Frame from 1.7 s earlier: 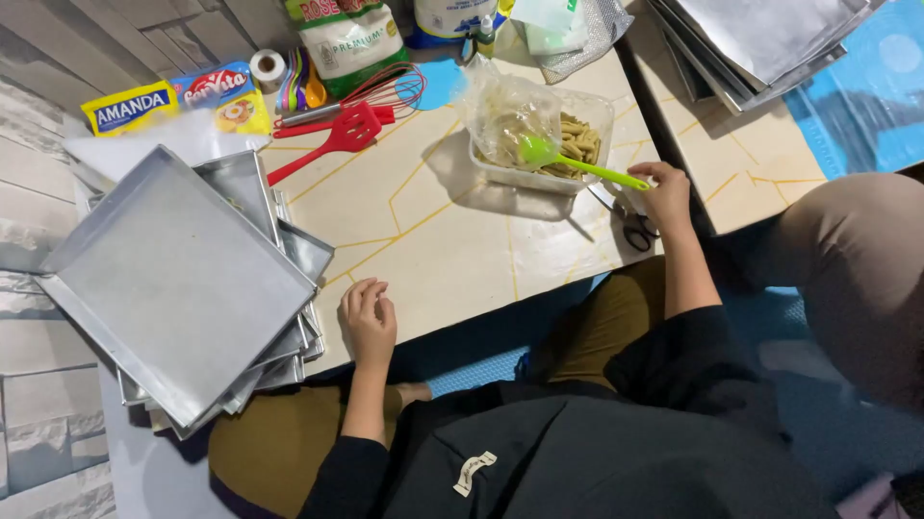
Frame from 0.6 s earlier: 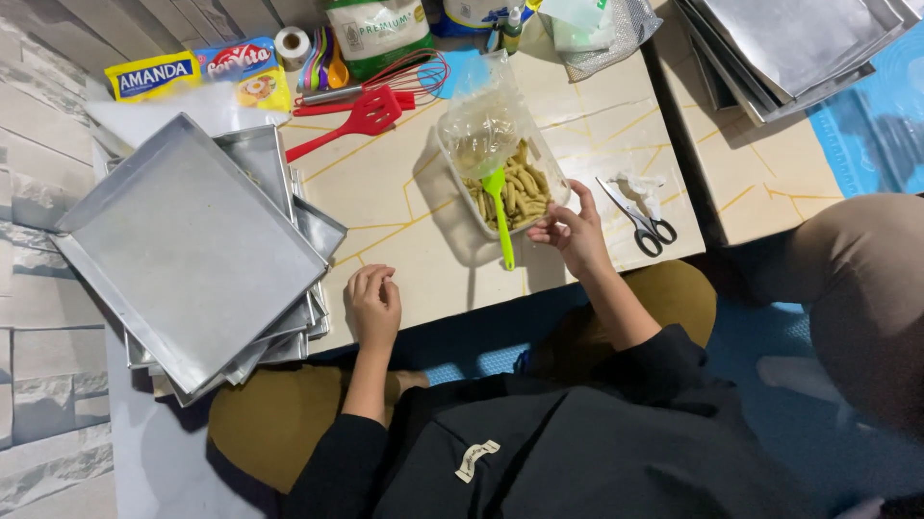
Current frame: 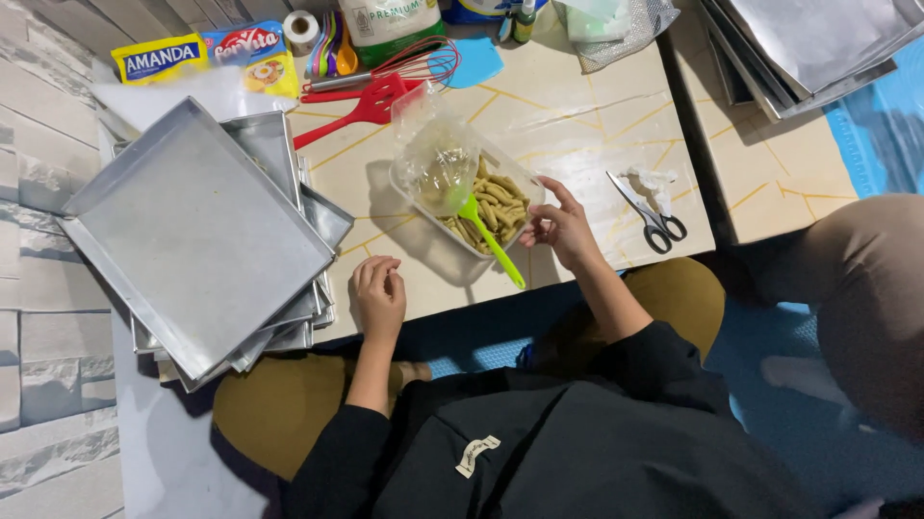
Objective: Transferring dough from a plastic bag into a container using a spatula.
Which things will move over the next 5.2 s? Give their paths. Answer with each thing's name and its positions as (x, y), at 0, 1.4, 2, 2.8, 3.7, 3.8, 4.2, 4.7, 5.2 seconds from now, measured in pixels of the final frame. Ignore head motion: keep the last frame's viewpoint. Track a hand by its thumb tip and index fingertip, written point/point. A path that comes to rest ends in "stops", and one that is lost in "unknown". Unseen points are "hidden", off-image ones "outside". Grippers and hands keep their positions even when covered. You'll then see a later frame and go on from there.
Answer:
clear plastic container of dough: (469, 196) (458, 213) stops
clear plastic bag: (436, 156) (436, 156) (436, 156) (489, 149) (491, 150) (489, 145) (472, 140) (460, 154) (458, 152)
left hand: (392, 269)/(401, 264) (394, 218)/(371, 192) (379, 199)/(366, 199) (424, 117)/(423, 136) (438, 126)/(442, 141) (432, 124)/(438, 138) (409, 138)/(417, 145) (369, 168)/(376, 174) (393, 157)/(398, 170)
right hand: (535, 207)/(540, 176) (593, 172)/(584, 166) (617, 166)/(608, 160) (623, 161)/(612, 158) (490, 178)/(524, 140) (502, 165)/(540, 132) (499, 152)/(505, 155) (525, 149)/(531, 153) (482, 160)/(479, 139)

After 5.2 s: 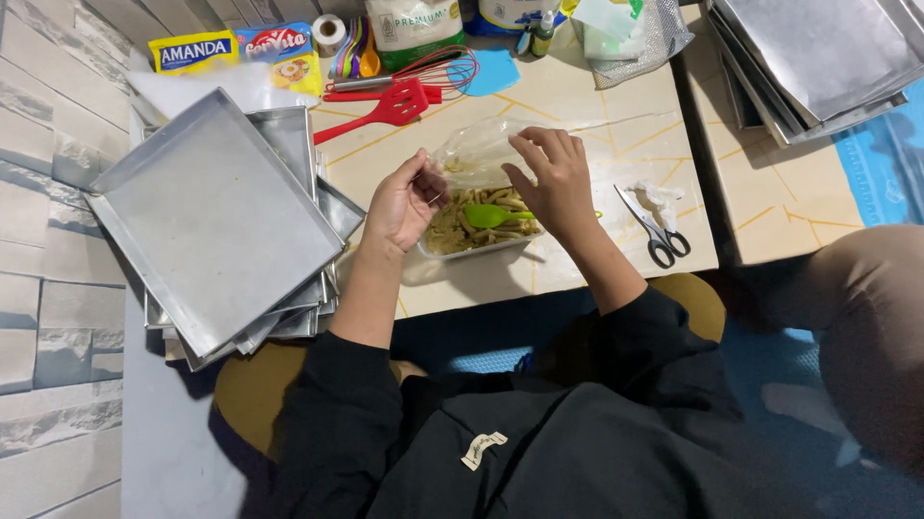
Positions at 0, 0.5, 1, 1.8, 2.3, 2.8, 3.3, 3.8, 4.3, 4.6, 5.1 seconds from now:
clear plastic bag: (481, 153) (466, 151) (488, 187) (505, 194) (483, 194) (458, 144) (474, 144) (469, 181) (471, 189) (471, 170) (471, 160)
left hand: (419, 152)/(423, 165) (396, 134)/(399, 152) (426, 152)/(424, 171) (463, 187)/(457, 169) (455, 183)/(451, 191) (384, 134)/(386, 148) (425, 146)/(430, 159) (419, 161)/(415, 174) (435, 186)/(440, 205) (425, 163)/(429, 169) (413, 153)/(419, 159)
right hand: (506, 159)/(506, 138) (507, 153)/(517, 146) (533, 154)/(550, 141) (527, 167)/(537, 152) (504, 225)/(500, 203) (500, 177)/(502, 183) (504, 144)/(512, 115) (506, 156)/(496, 158) (519, 141)/(511, 140) (490, 197)/(490, 165) (552, 215)/(556, 193)

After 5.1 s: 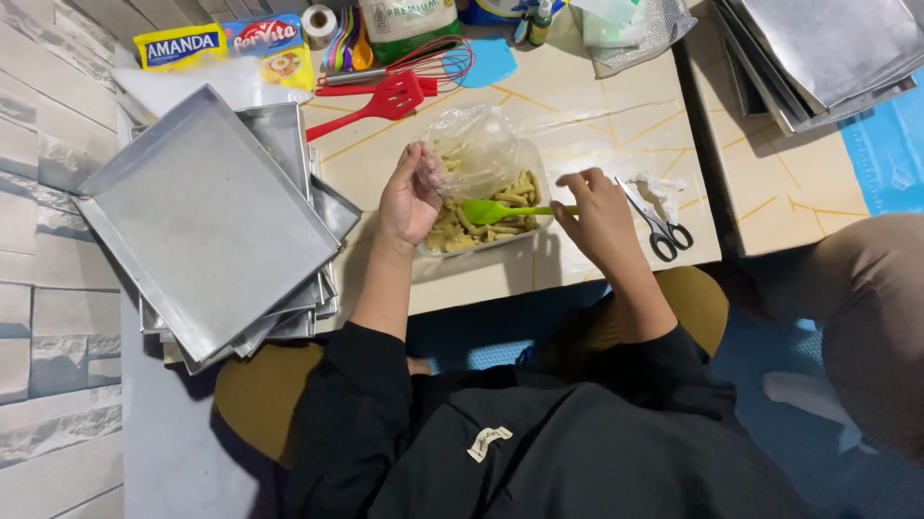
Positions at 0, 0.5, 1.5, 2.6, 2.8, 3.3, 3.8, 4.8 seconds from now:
green spatula: (520, 212) (543, 199) (528, 204) (500, 211) (530, 192) (511, 211) (512, 216) (534, 176)
clear plastic bag: (474, 150) (447, 140) (441, 149) (444, 152) (444, 152) (441, 150) (431, 149) (432, 154)
left hand: (414, 143)/(420, 150) (399, 147)/(407, 156) (404, 163)/(413, 159) (410, 166)/(417, 162) (411, 167)/(419, 165) (414, 167)/(421, 170) (417, 199)/(401, 187) (424, 215)/(406, 189)
right hand: (555, 206)/(559, 184) (583, 204)/(574, 206) (559, 218)/(558, 218) (529, 213)/(528, 214) (561, 193)/(561, 189) (534, 211)/(539, 206) (533, 210)/(535, 204) (567, 178)/(569, 179)

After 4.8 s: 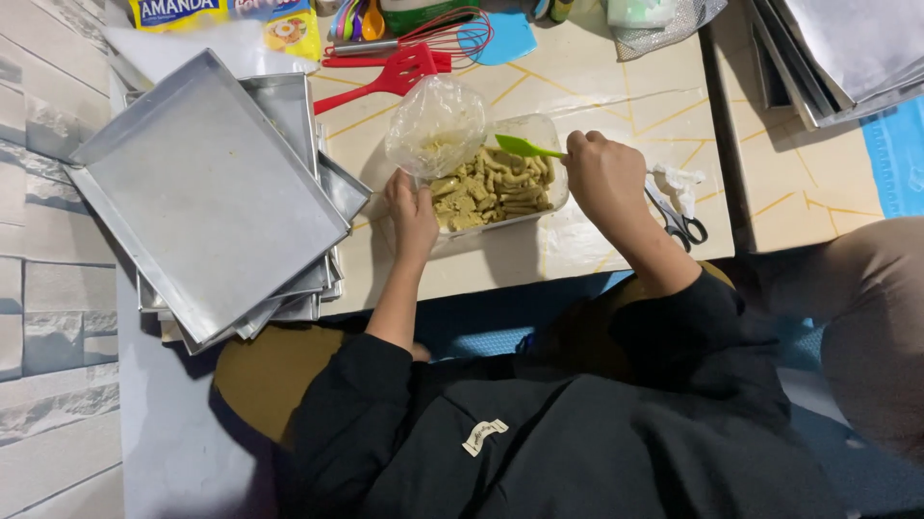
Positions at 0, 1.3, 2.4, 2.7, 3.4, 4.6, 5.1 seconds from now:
clear plastic container of dough: (489, 177) (487, 176) (491, 182) (492, 177) (494, 178) (490, 173) (484, 157)
green spatula: (544, 153) (522, 192) (532, 156) (556, 190) (538, 157) (521, 189) (540, 132)
clear plastic bag: (436, 128) (435, 128) (437, 128) (435, 123) (440, 128) (431, 122) (428, 105)
left hand: (427, 191)/(409, 164) (425, 187)/(404, 165) (421, 197)/(422, 166) (425, 192)/(410, 162) (424, 192)/(415, 161) (420, 182)/(390, 170) (419, 159)/(391, 145)
right hand: (577, 156)/(578, 158) (553, 187)/(552, 183) (562, 163)/(563, 165) (579, 179)/(587, 176) (567, 154)/(570, 162) (551, 204)/(547, 203) (560, 137)/(557, 140)

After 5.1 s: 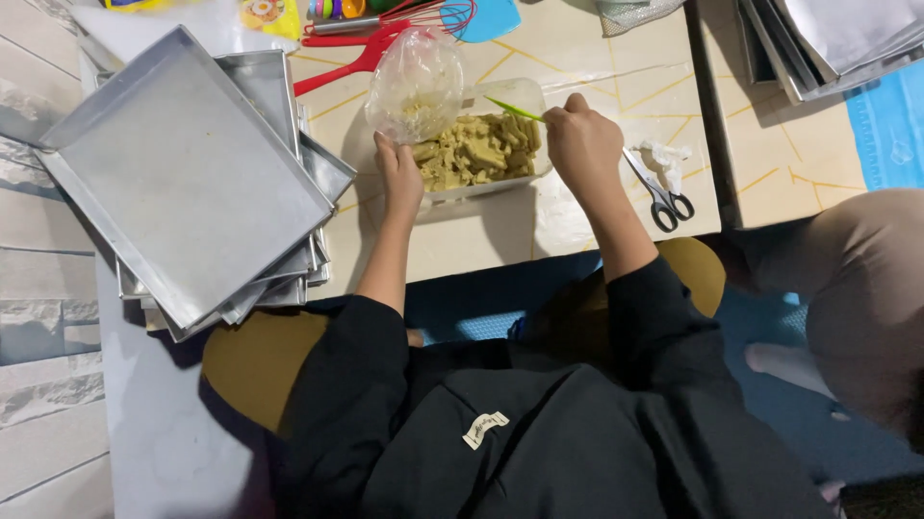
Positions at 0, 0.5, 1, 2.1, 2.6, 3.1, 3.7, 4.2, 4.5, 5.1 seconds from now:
green spatula: (533, 117) (493, 157) (552, 124) (495, 175) (532, 140) (546, 125) (569, 134) (553, 158) (533, 163) (507, 165)
left hand: (407, 145)/(379, 131) (401, 137)/(372, 125) (411, 156)/(388, 137) (407, 159)/(383, 143) (417, 158)/(391, 138) (406, 163)/(394, 140) (407, 162)/(395, 143) (413, 162)/(391, 140) (414, 158)/(391, 139) (419, 163)/(399, 131)
right hand: (553, 122)/(550, 125) (517, 166)/(516, 169) (572, 156)/(570, 148) (527, 203)/(515, 192) (545, 145)/(547, 130) (547, 111)/(549, 98) (580, 115)/(597, 80) (584, 145)/(575, 148) (549, 146)/(553, 153) (529, 147)/(528, 153)

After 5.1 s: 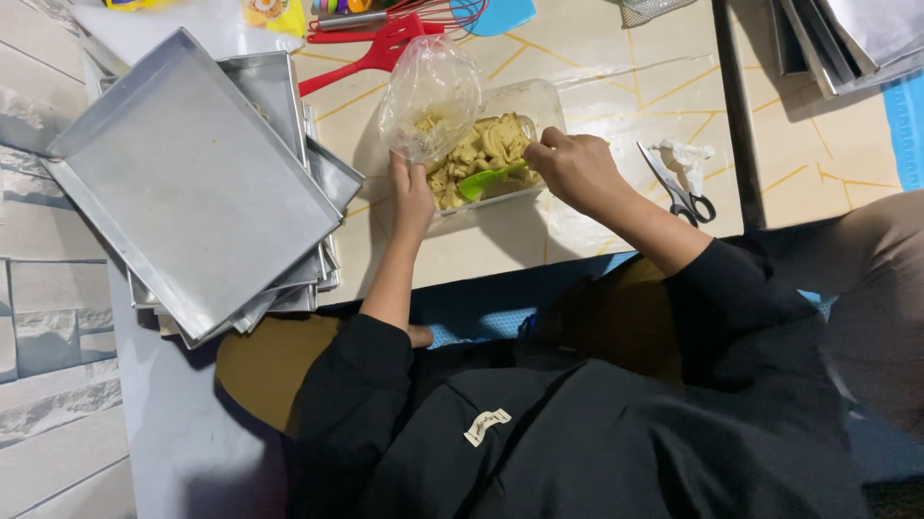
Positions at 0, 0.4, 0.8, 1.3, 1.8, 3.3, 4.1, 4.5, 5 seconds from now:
green spatula: (513, 170) (519, 151) (531, 139) (542, 144) (503, 173) (500, 177) (532, 132) (501, 148) (519, 165)
right hand: (535, 152)/(535, 158) (542, 146)/(548, 151) (560, 141)/(563, 143) (566, 155)/(569, 151) (529, 183)/(523, 186) (521, 184)/(513, 180) (558, 143)/(555, 144) (517, 162)/(513, 157) (551, 180)/(544, 170)

